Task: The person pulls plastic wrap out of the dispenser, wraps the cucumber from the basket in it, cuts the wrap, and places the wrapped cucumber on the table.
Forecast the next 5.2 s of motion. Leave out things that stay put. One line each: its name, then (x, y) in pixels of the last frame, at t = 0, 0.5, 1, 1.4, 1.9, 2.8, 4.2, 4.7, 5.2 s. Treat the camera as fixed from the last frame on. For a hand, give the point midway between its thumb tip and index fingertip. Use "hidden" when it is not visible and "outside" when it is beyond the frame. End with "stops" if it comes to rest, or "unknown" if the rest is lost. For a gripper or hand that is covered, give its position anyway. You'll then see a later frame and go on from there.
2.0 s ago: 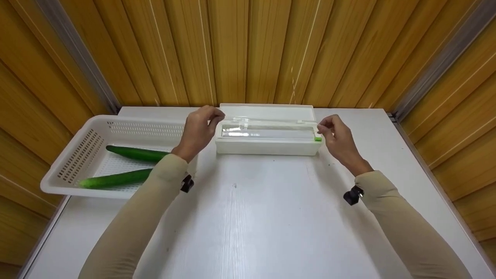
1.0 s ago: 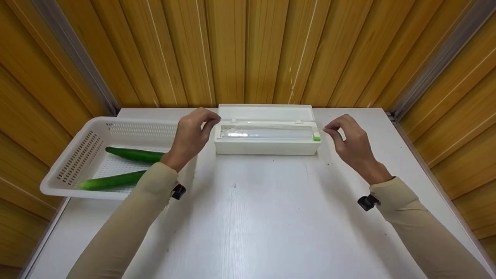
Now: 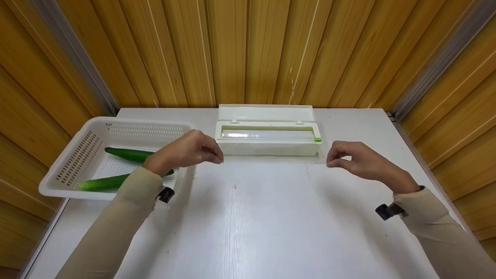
clear plastic wrap: (272, 150) (273, 157) (274, 160) (272, 166) (271, 174) (271, 179) stops
left hand: (225, 166) (226, 174) (225, 179) (226, 191) (230, 206) (229, 209) (235, 207) stops
right hand: (333, 168) (335, 175) (338, 181) (329, 192) (324, 201) (321, 209) (312, 195) stops

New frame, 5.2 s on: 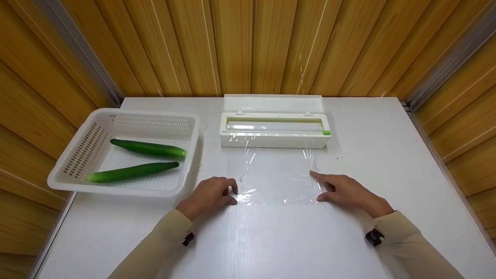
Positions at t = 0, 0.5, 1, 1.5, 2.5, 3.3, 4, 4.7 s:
green cucumber with a pale end: (133, 172) (133, 172) (133, 172) (133, 172) (133, 172) (137, 172) (137, 172) (140, 160)
left hand: (241, 200) (239, 199) (243, 192) (219, 165) (172, 159) (155, 173) (152, 174) (156, 165)

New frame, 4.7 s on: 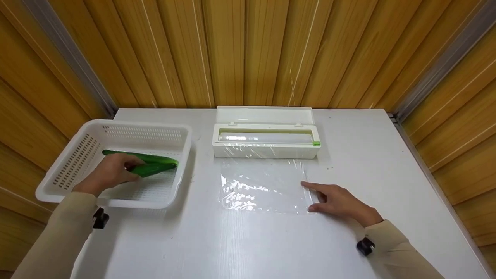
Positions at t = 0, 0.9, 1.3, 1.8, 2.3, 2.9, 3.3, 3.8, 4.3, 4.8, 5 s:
green cucumber with a pale end: (132, 171) (141, 159) (157, 156) (178, 155) (196, 159) (219, 165) (234, 171) (250, 176) (260, 181) (264, 185) (266, 185)
left hand: (148, 176) (162, 159) (178, 158) (199, 159) (216, 161) (237, 170) (251, 177) (266, 181) (275, 185) (280, 187) (282, 188)

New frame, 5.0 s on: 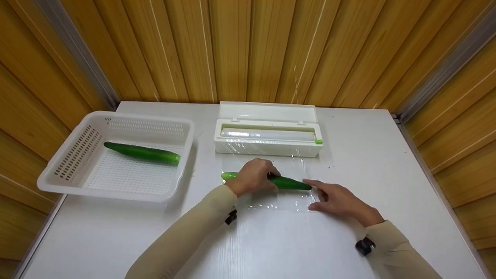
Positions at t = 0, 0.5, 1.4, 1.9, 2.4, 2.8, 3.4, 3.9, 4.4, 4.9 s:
right hand: (310, 198) (310, 198) (310, 198) (316, 201) (315, 212) (316, 212) (316, 215) (319, 212) (322, 203) (319, 203)

